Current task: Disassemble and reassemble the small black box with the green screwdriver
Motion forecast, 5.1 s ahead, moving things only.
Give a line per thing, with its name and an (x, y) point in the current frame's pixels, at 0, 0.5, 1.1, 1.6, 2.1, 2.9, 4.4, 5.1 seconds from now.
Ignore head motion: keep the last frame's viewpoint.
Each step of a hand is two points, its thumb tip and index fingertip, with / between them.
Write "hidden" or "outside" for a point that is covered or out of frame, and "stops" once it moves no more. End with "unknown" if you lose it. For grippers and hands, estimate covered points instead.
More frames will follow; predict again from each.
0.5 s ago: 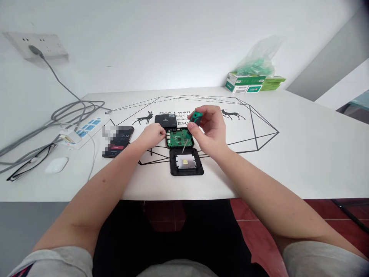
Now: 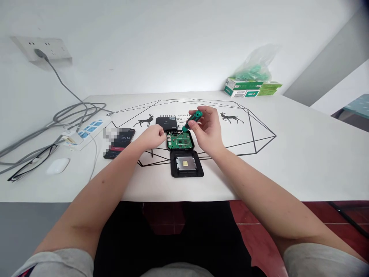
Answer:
green and black screwdriver: (190, 125) (198, 119) (195, 121) (193, 123) (189, 129) (197, 139) stops
left hand: (162, 137)/(161, 140) (175, 140)/(172, 144) (178, 141)/(169, 146) (177, 143)/(171, 148) (182, 149)/(174, 153) (181, 149)/(175, 151) (173, 140)/(167, 146) (173, 141)/(168, 147)
right hand: (188, 122)/(197, 110) (201, 114)/(210, 101) (196, 117)/(204, 105) (192, 121)/(200, 107) (185, 132)/(188, 115) (188, 134)/(193, 122) (198, 130)/(202, 125) (203, 124)/(195, 122)

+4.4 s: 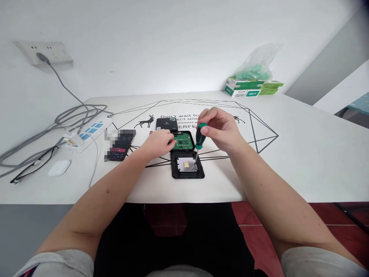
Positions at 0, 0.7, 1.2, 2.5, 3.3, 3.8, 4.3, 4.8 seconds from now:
right hand: (198, 131)/(202, 126) (204, 124)/(196, 123) (193, 132)/(207, 126) (198, 130)/(197, 126) (196, 135)/(197, 125) (200, 126)/(197, 125) (198, 129)/(208, 126) (194, 132)/(206, 124)

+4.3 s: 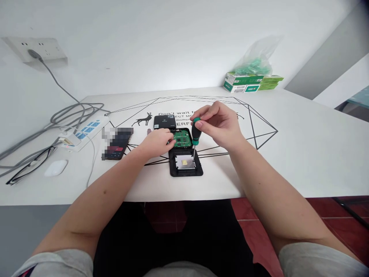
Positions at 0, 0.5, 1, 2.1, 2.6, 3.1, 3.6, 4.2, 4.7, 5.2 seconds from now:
green and black screwdriver: (195, 137) (196, 138) hidden (198, 141) (201, 142) stops
black box cover with metal plate and label: (186, 162) (186, 162) (186, 163) (187, 155) (156, 122) (166, 118) (171, 122) (176, 131) (177, 134) (178, 137)
left hand: (173, 140)/(168, 146) (174, 141)/(168, 147) (185, 164)/(185, 151) (189, 151)/(186, 146) (150, 114)/(148, 102) (161, 118)/(158, 112) (167, 122)/(161, 116) (173, 142)/(170, 124) (174, 148)/(173, 128) (175, 150)/(174, 130)
right hand: (195, 125)/(206, 122) (191, 129)/(204, 121) (198, 112)/(206, 109) (192, 124)/(197, 127) (193, 119)/(198, 124) (196, 108)/(202, 116) (177, 115)/(180, 123) (183, 124)/(181, 122) (184, 128)/(182, 126) (180, 132)/(183, 128)

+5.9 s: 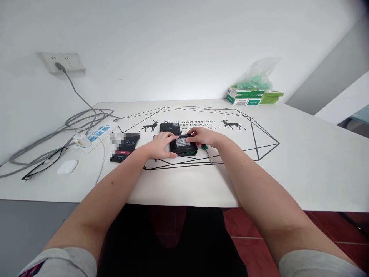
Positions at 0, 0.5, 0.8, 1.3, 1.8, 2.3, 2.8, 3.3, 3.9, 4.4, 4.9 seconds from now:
left hand: (177, 156)/(179, 138) (178, 154)/(179, 140) (177, 154)/(178, 139) (177, 151)/(178, 139) (169, 141)/(171, 139) (167, 139)/(169, 142) (169, 139)/(168, 143) (174, 140)/(176, 143) (165, 139)/(166, 143) (168, 140)/(169, 143) (177, 152)/(178, 155)
right hand: (185, 140)/(187, 136) (185, 141)/(188, 137) (184, 148)/(185, 141) (184, 147)/(185, 135) (185, 148)/(184, 140) (188, 152)/(188, 142) stops

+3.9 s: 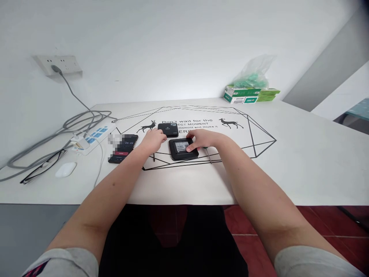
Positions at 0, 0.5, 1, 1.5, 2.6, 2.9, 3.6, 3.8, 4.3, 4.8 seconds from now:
left hand: (163, 139)/(165, 143) (166, 140)/(167, 143) (176, 152)/(176, 155) (159, 138)/(162, 141) (160, 139)/(159, 143) (163, 136)/(163, 140) (171, 136)/(168, 141) (171, 135)/(170, 141) (168, 136)/(168, 140) (166, 137)/(166, 142)
right hand: (186, 151)/(186, 142) (186, 151)/(186, 142) (185, 151)/(186, 141) (186, 151)/(187, 143) (183, 150)/(184, 144) (180, 145)/(180, 137) (173, 139)/(172, 139) (174, 138)/(172, 138) (186, 137)/(181, 140) (187, 141)/(182, 144)

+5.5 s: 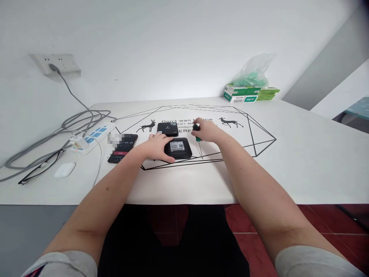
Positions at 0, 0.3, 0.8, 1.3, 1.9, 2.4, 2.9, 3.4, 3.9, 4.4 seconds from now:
green and black screwdriver: (198, 136) (194, 121) (190, 123) (192, 125) (191, 124) (190, 124) (190, 125) (190, 125) (192, 125) (193, 124)
right hand: (193, 133)/(194, 125) (191, 118)/(192, 106) (184, 123)/(187, 110) (189, 116)/(195, 112) (196, 114)/(187, 113) (193, 114)/(189, 112) (188, 117)/(191, 112) (188, 117)/(189, 112) (194, 113)/(193, 111) (188, 117)/(195, 111)

